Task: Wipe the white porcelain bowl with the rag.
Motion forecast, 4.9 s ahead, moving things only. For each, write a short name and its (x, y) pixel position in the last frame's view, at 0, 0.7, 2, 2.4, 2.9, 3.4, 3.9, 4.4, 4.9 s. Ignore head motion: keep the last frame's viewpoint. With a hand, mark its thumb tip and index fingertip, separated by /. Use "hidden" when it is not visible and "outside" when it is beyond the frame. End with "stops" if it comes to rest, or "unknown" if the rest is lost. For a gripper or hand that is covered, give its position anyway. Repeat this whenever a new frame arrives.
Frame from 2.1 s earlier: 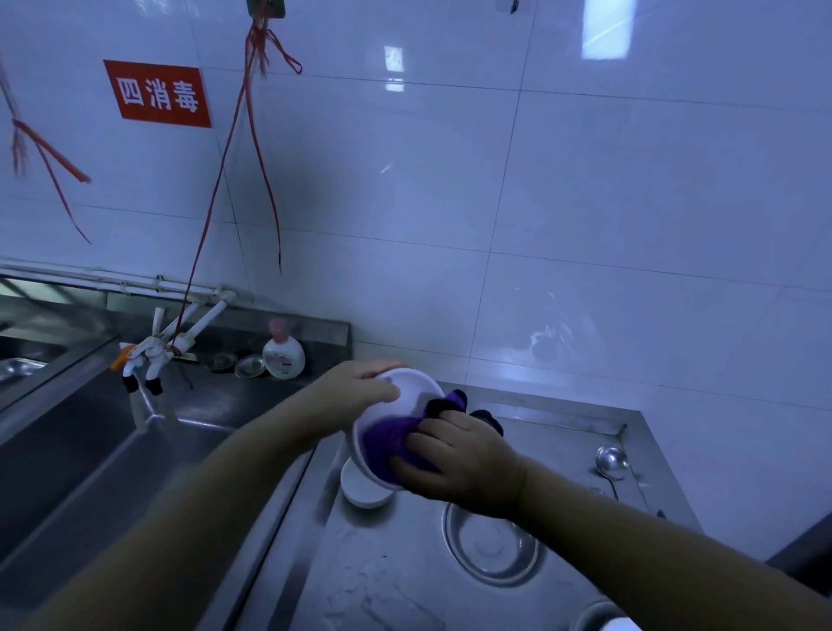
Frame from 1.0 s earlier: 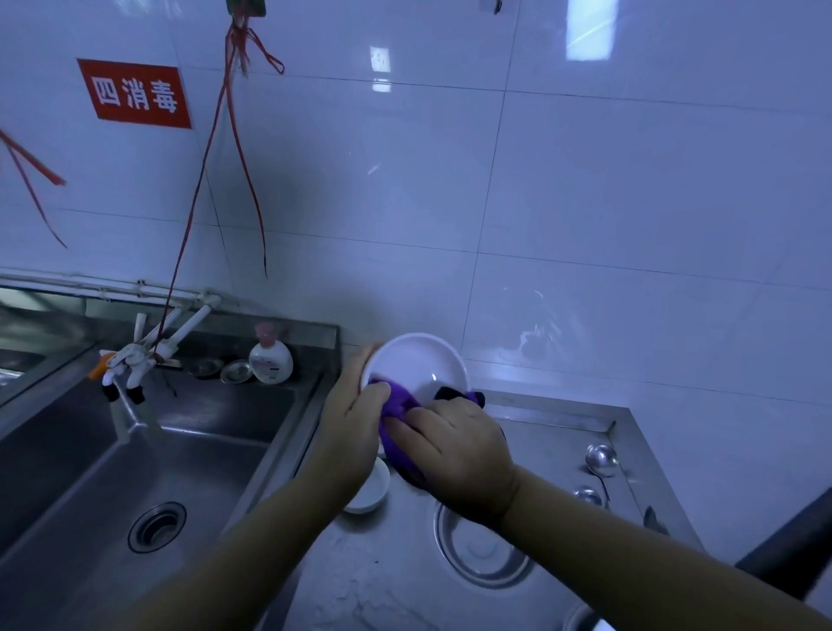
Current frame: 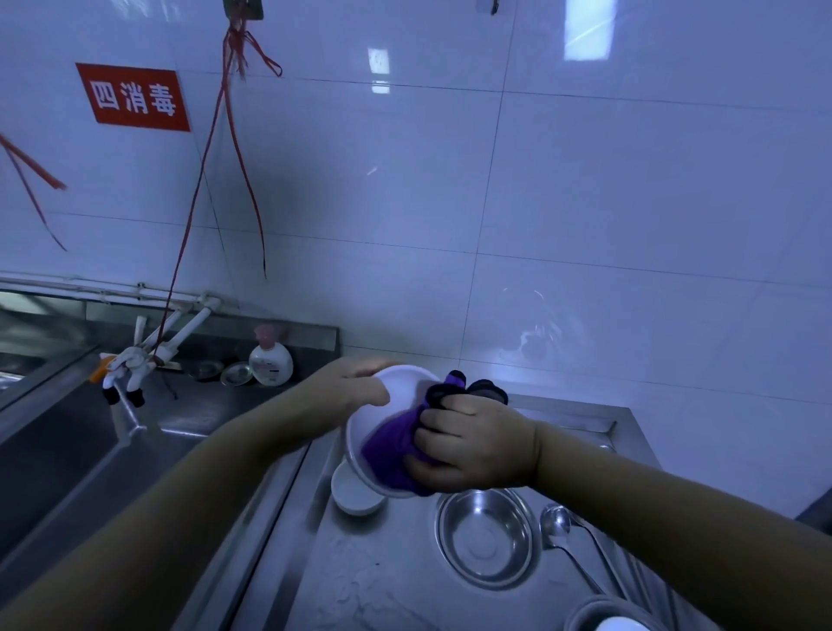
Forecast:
purple and black rag: (406, 442) (406, 452) (419, 370) (437, 384) (450, 382) (439, 383) (454, 380) (452, 373) (506, 405)
white porcelain bowl: (398, 427) (394, 435) (400, 393) (401, 377) (408, 376) (417, 402) (413, 354) (420, 365) (458, 385)
left hand: (383, 398)/(429, 378) (382, 412)/(410, 395) (386, 382)/(407, 368) (366, 371)/(382, 354) (367, 366)/(394, 354) (399, 381)/(417, 371) (369, 340)/(407, 328) (397, 361)/(432, 354) (426, 376)/(449, 373)
right hand: (421, 435)/(412, 441) (418, 440)/(415, 447) (432, 357)/(413, 332) (451, 374)/(440, 347) (472, 378)/(444, 359) (436, 347)/(401, 337) (481, 351)/(471, 316) (442, 399)/(425, 365) (495, 412)/(492, 407)

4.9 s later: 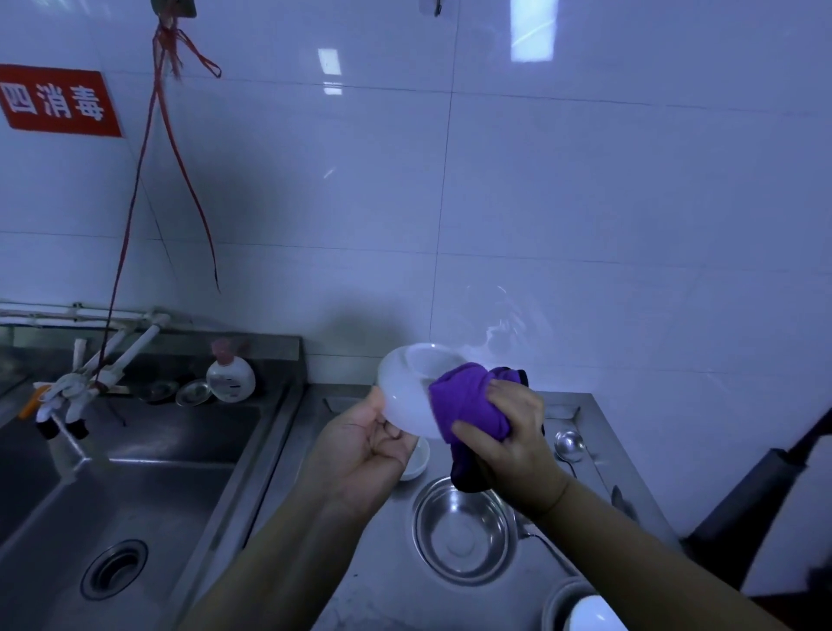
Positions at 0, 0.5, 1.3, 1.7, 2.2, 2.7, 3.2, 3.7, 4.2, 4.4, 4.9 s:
purple and black rag: (471, 406) (567, 486) (580, 535) (513, 513) (450, 508) (432, 522) (390, 489) (372, 398) (345, 393) (344, 409) (373, 395)
white porcelain bowl: (424, 389) (471, 527) outside outside outside outside outside hidden hidden hidden hidden
white porcelain bowl: (340, 497) (340, 497) (340, 497) (340, 497) (333, 493) (339, 496) (334, 457) (324, 415) (346, 375) (345, 374) (355, 413)
left hand: (390, 383)/(413, 378) (458, 515)/(465, 518) outside (403, 543)/(400, 533) (326, 514)/(320, 517) (313, 510)/(310, 506) (307, 458)/(308, 451) (296, 386)/(305, 401) (315, 362)/(323, 342) (321, 344)/(325, 325) (352, 368)/(383, 364)
right hand: (460, 414)/(457, 409) (580, 478)/(570, 454) (589, 522)/(581, 493) (521, 502)/(514, 475) (460, 498)/(452, 471) (441, 510)/(433, 484) (399, 480)/(391, 449) (379, 386)/(379, 356) (311, 416)/(292, 385) (337, 452)/(298, 416) (400, 420)/(357, 387)

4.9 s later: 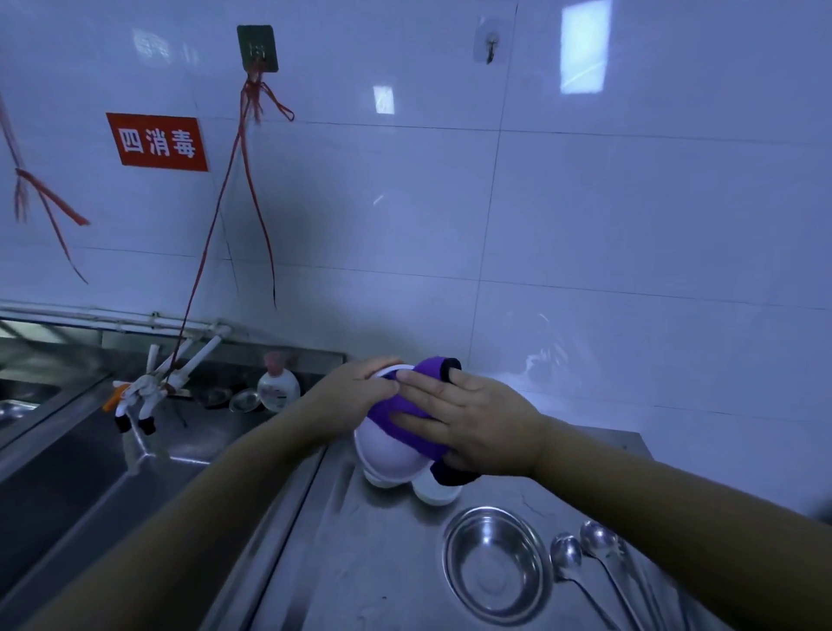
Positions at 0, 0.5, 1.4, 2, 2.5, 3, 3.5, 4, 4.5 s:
purple and black rag: (413, 414) (399, 430) (410, 438) (418, 424) (431, 450) (421, 447) (431, 438) (437, 464) (486, 485)
white porcelain bowl: (397, 429) (416, 389) (422, 395) (426, 381) (426, 432) (435, 407) (434, 404) (423, 442) (436, 444)
left hand: (397, 386)/(425, 384) (391, 364)/(405, 349) (386, 374)/(397, 349) (406, 390)/(404, 352) (414, 406)/(444, 386) (401, 392)/(411, 365) (415, 407)/(427, 374) (400, 431)/(437, 402) (419, 449)/(429, 441)
right hand: (438, 440)/(399, 405) (367, 459)/(379, 435) (394, 443)/(395, 420) (408, 424)/(405, 406) (442, 446)/(429, 455) (405, 458)/(410, 437) (429, 436)/(422, 437) (448, 455)/(443, 469) (471, 479)/(457, 463)

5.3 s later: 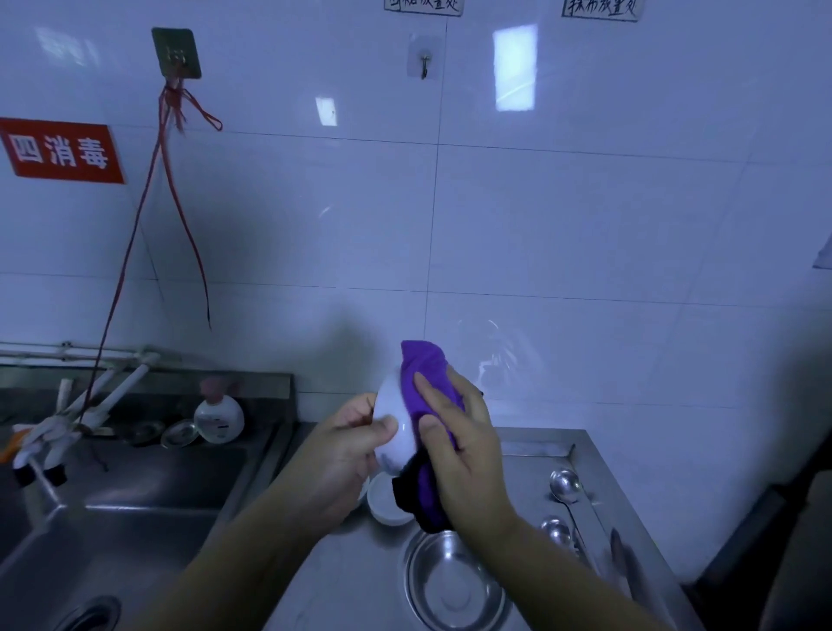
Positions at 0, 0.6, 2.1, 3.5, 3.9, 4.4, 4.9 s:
purple and black rag: (424, 423) (430, 436) (429, 447) (446, 462) (452, 469) (542, 564) (603, 596)
white porcelain bowl: (398, 423) (389, 406) (392, 440) (409, 416) (414, 457) (487, 567) outside
left hand: (403, 430)/(413, 410) (373, 413)/(395, 401) (396, 432)/(406, 421) (368, 405)/(397, 404) (393, 440)/(411, 429) (466, 589)/(473, 594) outside
right hand: (424, 414)/(414, 376) (435, 373)/(410, 345) (426, 373)/(389, 369) (474, 413)/(455, 385) (455, 409)/(424, 394) (536, 509)/(515, 505) (610, 542)/(589, 528)

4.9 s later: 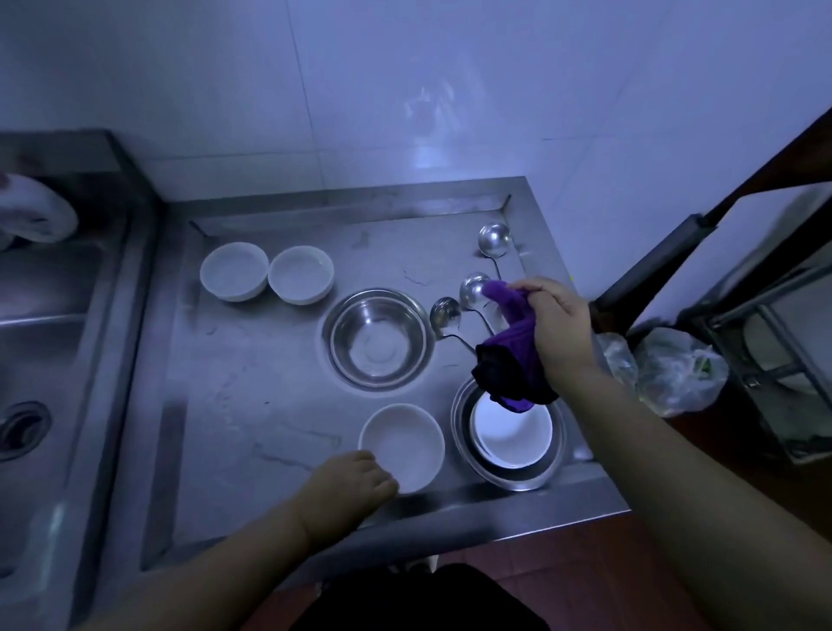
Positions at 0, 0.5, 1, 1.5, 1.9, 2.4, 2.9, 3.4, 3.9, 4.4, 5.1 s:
purple and black rag: (512, 354) (493, 351) (425, 328) (390, 338) (317, 321) (195, 278) (33, 172) (10, 179) (100, 207) (102, 206) (89, 172)
white porcelain bowl: (402, 448) (398, 447) (364, 425) (364, 425) (364, 425) (364, 425) hidden hidden hidden hidden hidden
white porcelain bowl: (302, 275) (302, 275) (297, 273) (302, 281) (236, 284) (137, 235) (60, 220) (49, 139) (98, 229) (77, 173) (92, 126)
left hand: (369, 501)/(377, 505) (386, 502)/(393, 491) (280, 297)/(283, 306) (275, 301)/(279, 295) (181, 286)/(180, 277) (61, 291)/outside outside outside outside outside outside
right hand: (530, 302)/(508, 292) (511, 301)/(487, 288) (453, 285)/(426, 267) (416, 300)/(392, 281) (333, 275)/(304, 264) (154, 198)/(139, 172) outside/(14, 119) outside (137, 209)/(106, 213) (85, 296)/(50, 242) (43, 204)/outside

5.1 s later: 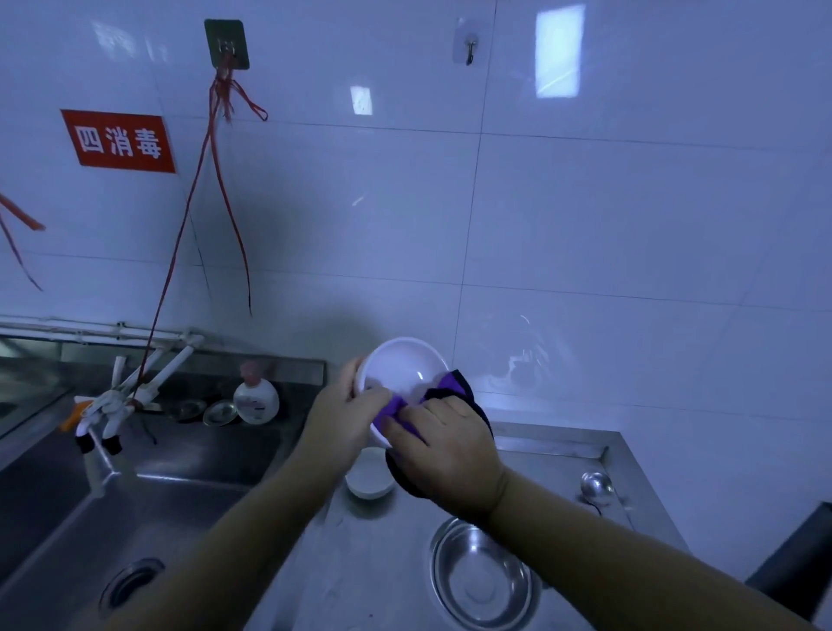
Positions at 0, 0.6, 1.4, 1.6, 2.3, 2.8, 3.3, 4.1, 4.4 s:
purple and black rag: (422, 414) (415, 462) (422, 451) (432, 419) (428, 434) (429, 435) (463, 457) (446, 388) (448, 394)
white porcelain bowl: (403, 386) (397, 457) (413, 435) (424, 400) (419, 421) (422, 409) (420, 416) (419, 401) (422, 396)
left hand: (386, 392)/(390, 361) (400, 422)/(439, 407) (404, 410)/(433, 396) (410, 393)/(427, 362) (401, 405)/(432, 375) (393, 400)/(420, 365) (399, 451)/(404, 438) (429, 408)/(438, 382) (419, 401)/(437, 376)
right hand: (398, 424)/(384, 408) (419, 468)/(402, 471) (426, 451)/(413, 457) (427, 425)/(414, 419) (435, 434)/(419, 436) (434, 431)/(416, 433) (452, 456)/(422, 431) (438, 395)/(423, 361) (442, 368)/(420, 347)

